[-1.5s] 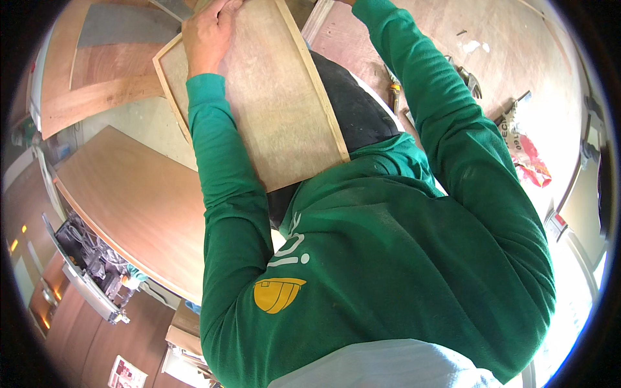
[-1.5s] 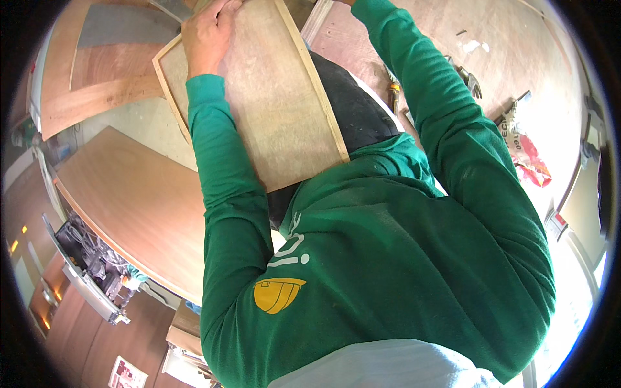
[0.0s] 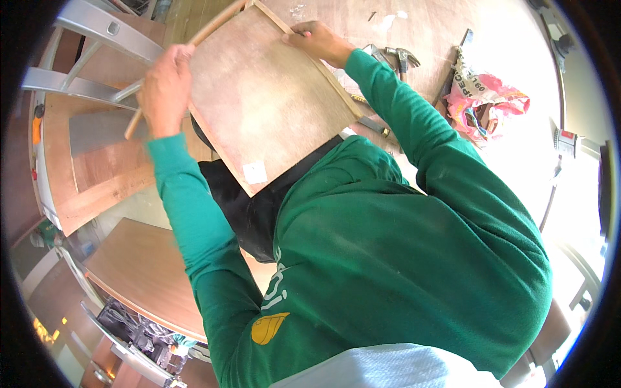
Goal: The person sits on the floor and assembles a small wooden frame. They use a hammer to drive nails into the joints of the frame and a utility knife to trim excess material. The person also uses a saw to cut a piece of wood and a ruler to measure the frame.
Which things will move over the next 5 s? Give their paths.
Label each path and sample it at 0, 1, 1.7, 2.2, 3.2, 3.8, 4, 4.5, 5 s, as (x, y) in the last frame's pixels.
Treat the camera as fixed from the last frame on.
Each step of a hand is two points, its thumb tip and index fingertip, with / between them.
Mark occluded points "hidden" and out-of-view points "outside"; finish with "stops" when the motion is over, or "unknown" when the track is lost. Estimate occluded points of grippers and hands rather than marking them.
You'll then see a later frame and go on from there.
plywood panel with wooden edging: (267, 100) (254, 108) stops
long thin wooden strip: (212, 27) (271, 47) (271, 28) (288, 28) (286, 28) (281, 33) (282, 33) (279, 37) (262, 44)
metal try square: (374, 53) (356, 62) (408, 11) (231, 66) (233, 64) (231, 66) stops
black and yellow pencil: hidden (385, 53) (450, 24) (285, 90) (277, 86) (289, 66) (309, 62) (281, 74) (322, 83)
left hand: (189, 48)/(184, 52) (245, 85)/(237, 74) (224, 86)/(215, 76) (257, 100)/(231, 75) (247, 101)/(244, 76) (245, 101)/(242, 79) (244, 102)/(240, 82) (243, 103)/(239, 84) (239, 99)/(234, 80)
right hand: (282, 39)/(287, 39) (383, 61)/(385, 50) (429, 27)/(427, 25) (255, 89)/(261, 93) (248, 82)/(252, 84) (265, 63)/(265, 80) (291, 43)/(289, 57) (273, 80)/(262, 69) (302, 86)/(297, 80)

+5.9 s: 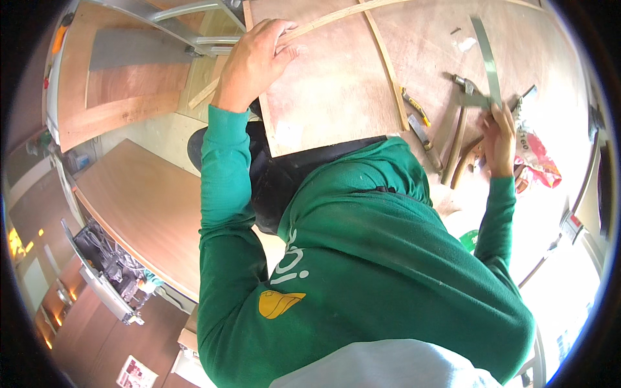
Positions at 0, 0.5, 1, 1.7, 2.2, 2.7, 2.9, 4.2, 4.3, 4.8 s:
plywood panel with wooden edging: (323, 76) (323, 76) (429, 71) (514, 77) (506, 61) stops
long thin wooden strip: (349, 11) outside outside outside outside outside outside (264, 8) (263, 12) (255, 13)
metal try square: (490, 73) (460, 94) stops
hand saw with wooden handle: (477, 147) (477, 147) (477, 147) (477, 147) (477, 147) (489, 148) (519, 162) (366, 20) (365, 22) (370, 23)
pink and white plastic bag: (534, 160) (534, 160) (534, 160) (534, 160) (525, 160) stops
left hand: (298, 45)/(293, 22) (260, 39)/(253, 30) (261, 6)/outside (318, 3)/(314, 0) outside outside outside outside stops
right hand: (498, 109)/(492, 98) (450, 102)/(473, 95) (466, 96)/(460, 97) (525, 105)/(523, 111) (558, 172)/(548, 178) (465, 157)/(465, 166) (503, 178)/(499, 186) (392, 56)/(384, 74) (389, 59)/(383, 76) (397, 65)/(388, 80)

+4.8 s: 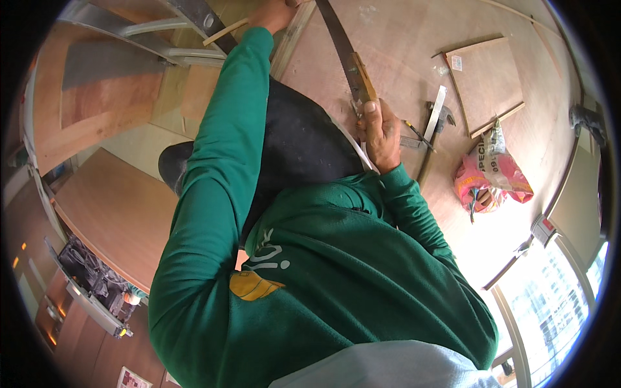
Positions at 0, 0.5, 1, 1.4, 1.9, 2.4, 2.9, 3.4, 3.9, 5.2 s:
long thin wooden strip: (229, 30) (211, 52) (200, 63) (201, 65) (198, 71) (206, 66) (207, 67) (209, 59) (199, 68) (300, 6)
hand saw with wooden handle: (348, 63) (341, 80) (312, 96) (319, 98) (298, 153) (295, 149) (317, 143) (304, 73) (309, 140) (302, 51)
left hand: outside (286, 4)/(288, 9) (275, 10)/(276, 9) (279, 9)/(280, 8) (276, 8)/(271, 6) (280, 8)/(279, 9) (282, 7)/(282, 17) (286, 8)/(286, 14) (264, 8)/(263, 10) (288, 9)/(285, 8)
right hand: (372, 103)/(361, 114) (375, 111)/(365, 120) (361, 117)/(359, 135) (355, 122)/(363, 107) (376, 182)/(386, 160) (368, 186)/(380, 159) (368, 180)/(378, 155) (330, 109)/(340, 93) (358, 186)/(371, 158) (325, 87)/(336, 73)

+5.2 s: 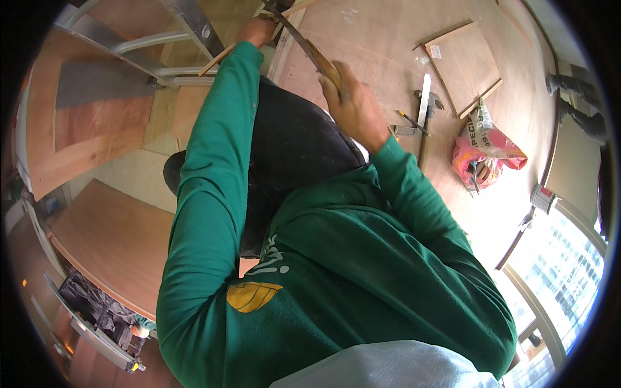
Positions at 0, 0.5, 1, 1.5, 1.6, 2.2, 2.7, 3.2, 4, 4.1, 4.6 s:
long thin wooden strip: (296, 8) (283, 14) (275, 11) (266, 17) (280, 16) (297, 3) (276, 14) (411, 5) stops
short wooden strip: hidden hidden hidden hidden hidden hidden hidden (202, 92) (231, 80) (241, 77) (310, 60)
hand saw with wooden handle: (304, 46) (333, 78) (288, 34) (328, 79) (348, 95) (284, 23) (337, 86) (262, 28) (462, 74) (470, 106) (461, 113)
left hand: (272, 21)/(268, 21) (274, 23)/(270, 23) (264, 22)/(265, 20) (260, 25)/(259, 25) (269, 23)/(268, 24) (266, 22)/(267, 19) (266, 24)/(264, 26) (243, 27)/(241, 26) (241, 15)/(244, 17) (248, 19)/(254, 29) (310, 42)/(309, 58)
right hand: (324, 79)/(331, 67) (363, 130)/(368, 111) (310, 68)/(318, 59) (362, 129)/(366, 108) (384, 161)/(387, 138) (293, 40)/(301, 31) (377, 149)/(379, 124) (287, 53)/(292, 41) (446, 122)/(463, 114) (455, 132)/(472, 126) (435, 136)/(443, 128)

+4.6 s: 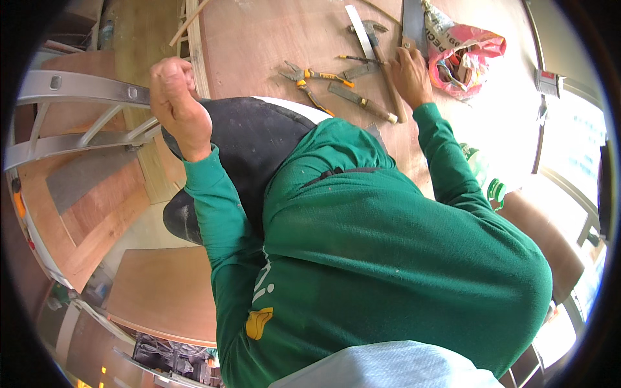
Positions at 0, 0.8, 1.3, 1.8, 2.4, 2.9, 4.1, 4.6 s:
short wooden strip: (184, 76) (211, 66) (173, 128) (184, 115) (186, 116) (192, 113) (193, 107) (209, 106)
hand saw with wooden handle: (412, 27) (403, 15) stops
chisel with wooden handle: (362, 101) (340, 50) (212, 107) (210, 110) (206, 117) (209, 115) (212, 98) (209, 87)
left hand: (169, 65)/(187, 73) (236, 70)/(227, 62) (252, 128)/(189, 121) (254, 102)/(194, 110) (249, 104)/(197, 111) (250, 98)/(205, 114) (242, 94)/(206, 105) (245, 92)/(222, 92)
right hand: (394, 62)/(399, 51) (347, 62)/(336, 38) (251, 107)/(215, 75) (248, 110)/(217, 79) (246, 112)/(219, 84) (252, 109)/(222, 80) (251, 92)/(229, 67) (237, 78)/(229, 49)

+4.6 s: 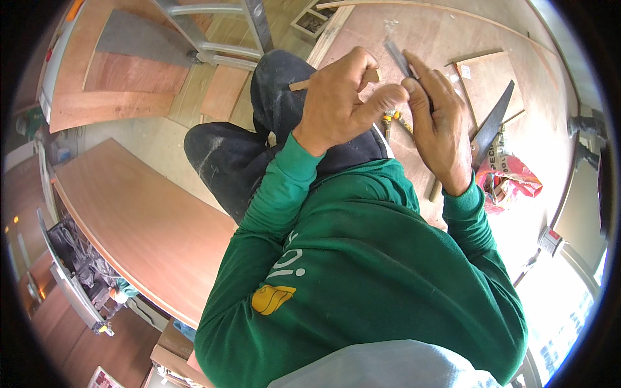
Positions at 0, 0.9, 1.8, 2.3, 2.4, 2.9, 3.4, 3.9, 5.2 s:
plywood panel with wooden edging: (488, 89) (488, 89) (488, 89) (488, 89) (488, 89) (495, 123) (456, 46) (234, 179) (273, 116)
short wooden strip: (361, 76) (347, 74) (356, 67) (350, 79) (353, 75) (264, 109) (225, 161) (170, 201) (224, 159)
hand saw with wooden handle: (490, 126) (490, 126) (487, 133) (496, 154) (461, 180) (461, 180) (461, 180) (461, 180) hidden
chisel with wooden handle: (406, 68) (437, 97) (417, 167) (417, 167) (417, 167) (417, 167) (417, 167) hidden hidden
left hand: (402, 92)/(373, 76) (392, 59)/(392, 45) (378, 69)/(360, 64) (373, 79)/(358, 74) (375, 76)/(360, 73) (273, 105)/(275, 101) (172, 87)/(212, 71) (166, 193)/(174, 175) (219, 140)/(202, 135)
right hand: (408, 80)/(410, 57) (418, 102)/(425, 114) (491, 106)/(491, 118) (502, 118)/(507, 135) (482, 77)/(481, 95) (505, 77)/(504, 77) (522, 143)/(510, 121) (362, 190)/(355, 182) (239, 176)/(232, 156)

